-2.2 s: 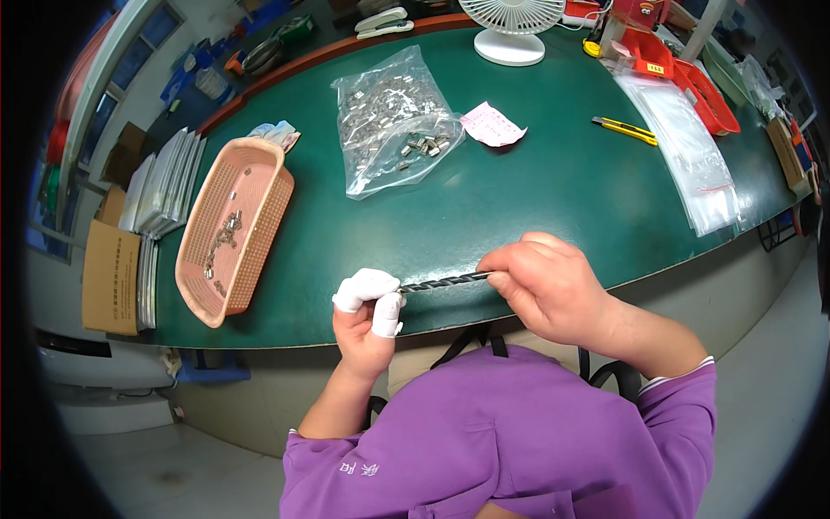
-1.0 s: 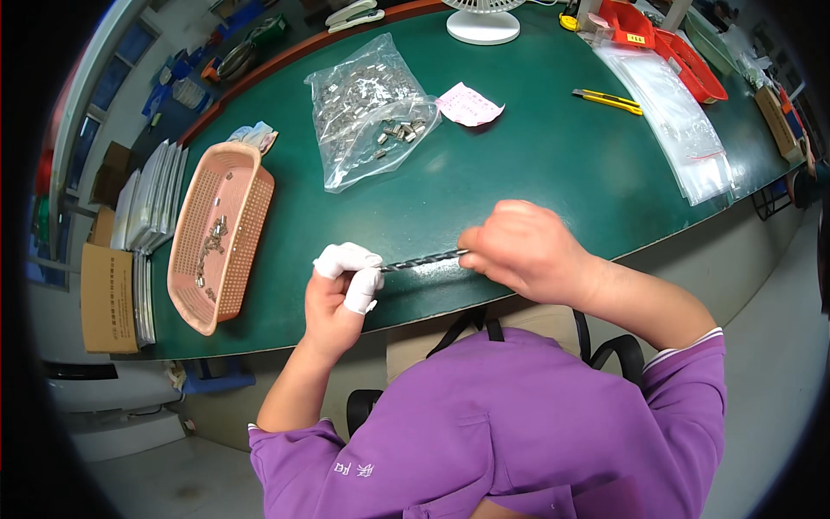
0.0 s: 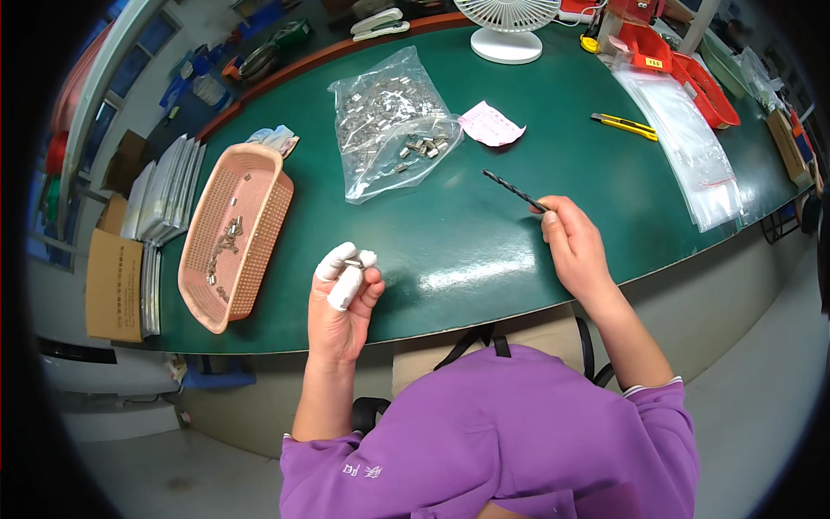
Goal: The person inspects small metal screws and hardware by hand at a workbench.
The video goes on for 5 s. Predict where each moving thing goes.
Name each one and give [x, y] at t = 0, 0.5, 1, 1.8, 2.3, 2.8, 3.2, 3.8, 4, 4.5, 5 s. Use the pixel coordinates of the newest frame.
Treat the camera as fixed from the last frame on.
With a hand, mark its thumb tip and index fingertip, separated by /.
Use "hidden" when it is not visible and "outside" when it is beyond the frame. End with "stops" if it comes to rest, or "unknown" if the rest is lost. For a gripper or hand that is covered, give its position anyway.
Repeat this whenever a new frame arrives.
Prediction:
black twist drill bit: [521, 195] [528, 193] [526, 195] [522, 195] [521, 194] [525, 193] [526, 193] [526, 194] [526, 194] [524, 195] [479, 260]
small metal sleeve: [354, 263] [374, 280] [374, 281] [401, 169] hidden hidden hidden hidden hidden hidden hidden
small metal sleeve: hidden hidden hidden hidden [395, 172] [405, 285] [386, 289] [385, 281] [389, 282] stops
left hand: [351, 271]/[348, 245] [383, 294]/[375, 271] [370, 288]/[378, 265] [387, 183]/[387, 172] [396, 180]/[395, 173] [417, 299]/[403, 271] [406, 304]/[381, 277] [405, 300]/[380, 274] [395, 296]/[381, 270] [391, 294]/[389, 273] [377, 280]/[391, 269]

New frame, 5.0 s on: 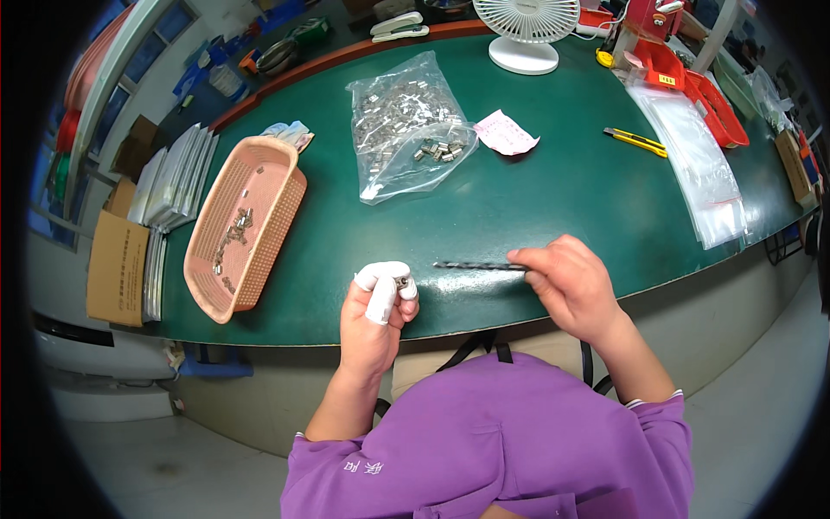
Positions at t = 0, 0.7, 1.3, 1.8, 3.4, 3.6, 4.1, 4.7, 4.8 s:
black twist drill bit: [489, 266] [462, 290] [460, 285] [469, 274] [468, 285] [464, 289] [454, 300] [457, 290] [455, 300]
small metal sleeve: [402, 282] [409, 291] [407, 284] hidden [400, 294] [410, 299] [405, 306] [411, 297] [409, 296]
left hand: [387, 279]/[402, 270] [401, 286]/[409, 281] [392, 277]/[395, 271] [383, 289]/[378, 281] [390, 295]/[396, 282] [396, 298]/[406, 289] [403, 306]/[402, 300] [401, 300]/[407, 291] [399, 301]/[408, 294]
right hand: [534, 271]/[522, 252] [520, 297]/[497, 283] [503, 290]/[500, 280] [505, 272]/[503, 301] [516, 279]/[513, 265] [510, 287]/[503, 275] [496, 291]/[500, 309] [491, 282]/[496, 294] [486, 285]/[494, 315]

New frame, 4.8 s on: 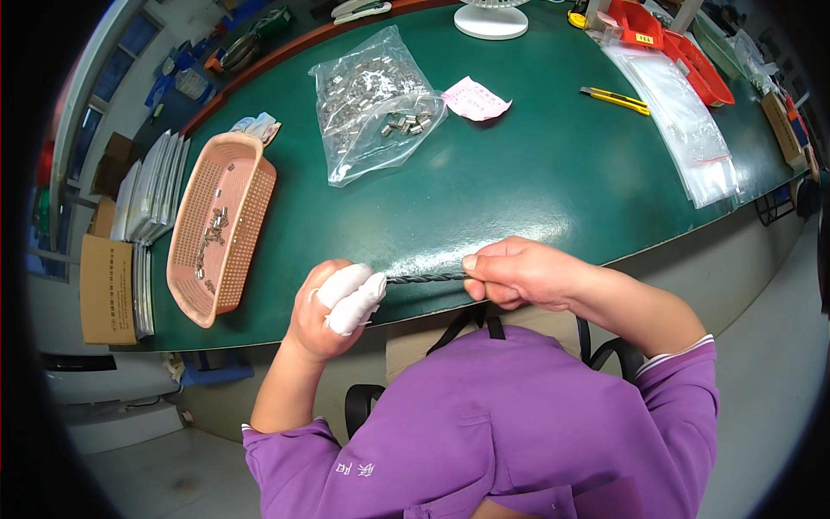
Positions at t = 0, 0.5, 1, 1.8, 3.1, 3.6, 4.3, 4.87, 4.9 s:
black twist drill bit: [434, 278] [430, 265] [484, 176] [502, 170] [457, 237] [428, 249] [429, 256] [430, 267] [433, 250]
left hand: [375, 283]/[382, 276] [375, 281]/[375, 267] [219, 247]/[215, 235] [380, 138]/[376, 130] [364, 270]/[373, 257] [361, 259]/[375, 254] [374, 274]/[371, 265] [361, 277]/[358, 271] [351, 271]/[344, 262]
right hand: [465, 259]/[477, 290] [466, 264]/[471, 261] [517, 190]/[512, 203] [534, 192]/[529, 186] [502, 228]/[500, 217] [479, 245]/[465, 228] [465, 254]/[470, 245] [469, 255]/[478, 283] [473, 246]/[480, 269]

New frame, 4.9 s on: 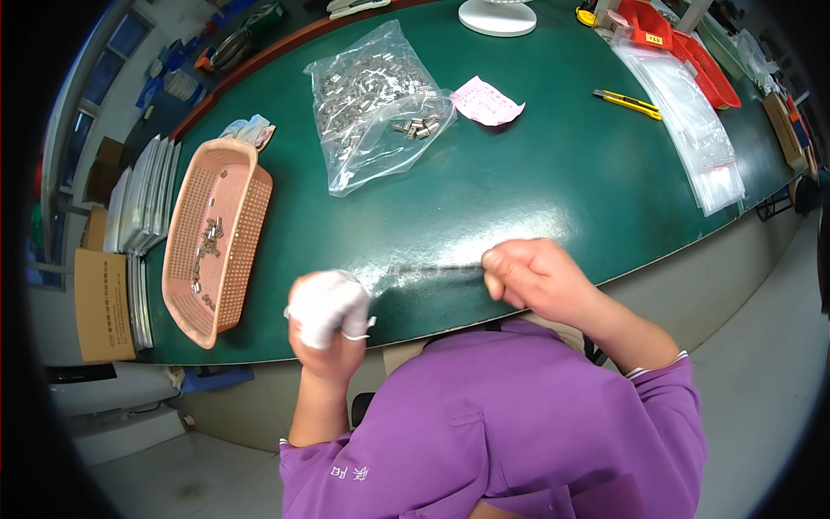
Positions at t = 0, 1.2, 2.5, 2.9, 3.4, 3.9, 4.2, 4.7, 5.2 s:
black twist drill bit: [446, 267] [486, 218] [438, 283] [436, 284] [437, 282] [438, 301] [477, 223] [494, 214] [452, 265]
small metal sleeve: hidden [371, 284] [379, 293] [381, 293] [382, 285] [349, 278] [329, 273] [339, 281] [355, 285]
left hand: [360, 295]/[354, 288] [375, 292]/[372, 268] [359, 285]/[371, 282] [373, 293]/[367, 289] [372, 285]/[368, 282] [382, 309]/[377, 306] [321, 277]/[326, 262] [328, 275]/[337, 276] [338, 278]/[351, 274]
right hand: [489, 264]/[495, 287] [524, 225]/[522, 221] [488, 281]/[481, 267] [481, 281]/[482, 275] [477, 286]/[479, 271] [470, 278]/[489, 321] [511, 236]/[511, 235] [528, 228]/[523, 218] [506, 265]/[493, 245]

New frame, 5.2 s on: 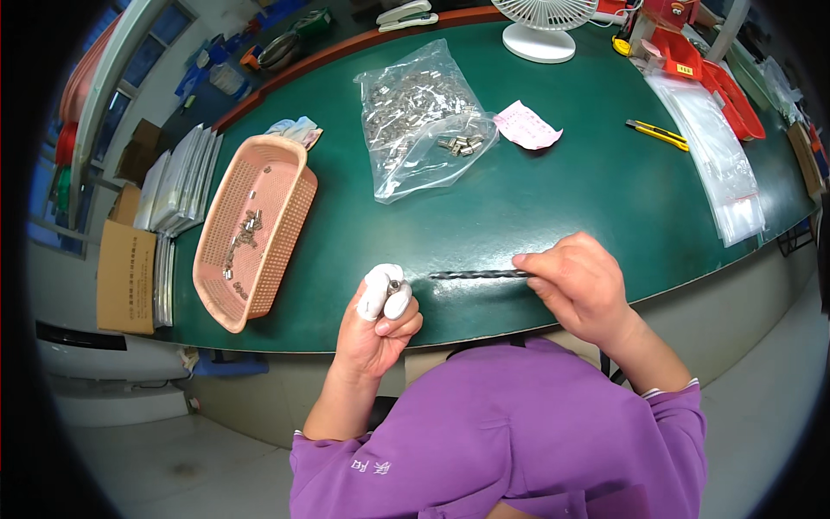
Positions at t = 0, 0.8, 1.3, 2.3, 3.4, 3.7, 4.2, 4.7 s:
black twist drill bit: [488, 274] [462, 286] [467, 292] [487, 274] [465, 301] [527, 205] [552, 203] [552, 207]
small metal sleeve: [394, 285] [407, 291] [414, 303] [392, 285] hidden hidden [308, 275] [366, 280]
left hand: [378, 277]/[392, 275] [397, 285]/[399, 284] [409, 302]/[405, 299] [377, 274]/[390, 276] [408, 310]/[407, 306] [335, 264]/[326, 255] [308, 280]/[308, 269] [352, 279]/[369, 271]
right hand: [537, 278]/[527, 259] [519, 290]/[505, 278] [509, 277]/[509, 285] [535, 281]/[525, 265] [503, 282]/[509, 314] [558, 219]/[553, 245] [583, 218]/[574, 228] [582, 220]/[574, 227]

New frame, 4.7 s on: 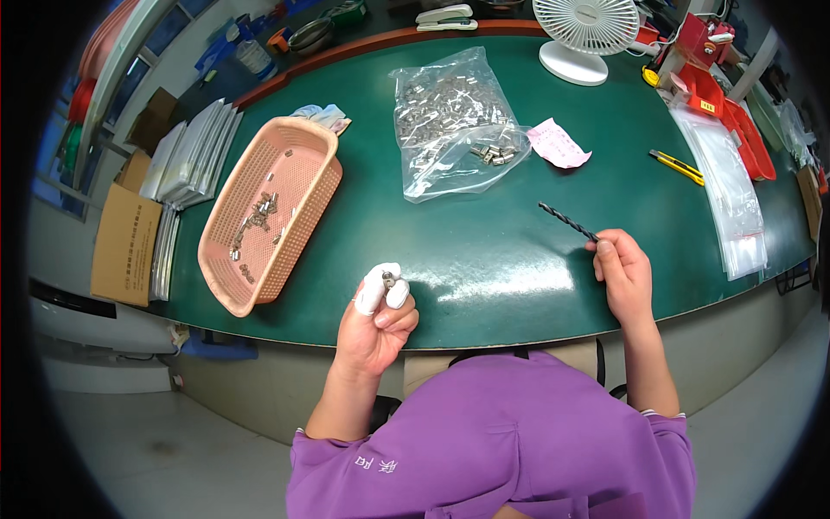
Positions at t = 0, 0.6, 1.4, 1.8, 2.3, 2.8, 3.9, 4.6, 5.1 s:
black twist drill bit: [575, 226] [572, 230] [567, 232] [575, 223] [577, 218] [591, 218] [529, 280] [498, 292] [486, 303]
left hand: [373, 275]/[392, 269] [364, 284]/[359, 269] [274, 267]/[266, 260] [276, 202]/[268, 183] [484, 162]/[473, 151] [458, 190]/[461, 173] [424, 289]/[434, 276] [430, 296]/[430, 289] [434, 306]/[432, 295]
right hand: [602, 241]/[592, 247] [598, 245]/[592, 246] [595, 246]/[589, 247] [601, 241]/[595, 241] [604, 238]/[597, 239] [616, 237]/[607, 238] [568, 277]/[569, 265] [544, 297]/[541, 291] [524, 308]/[524, 325]

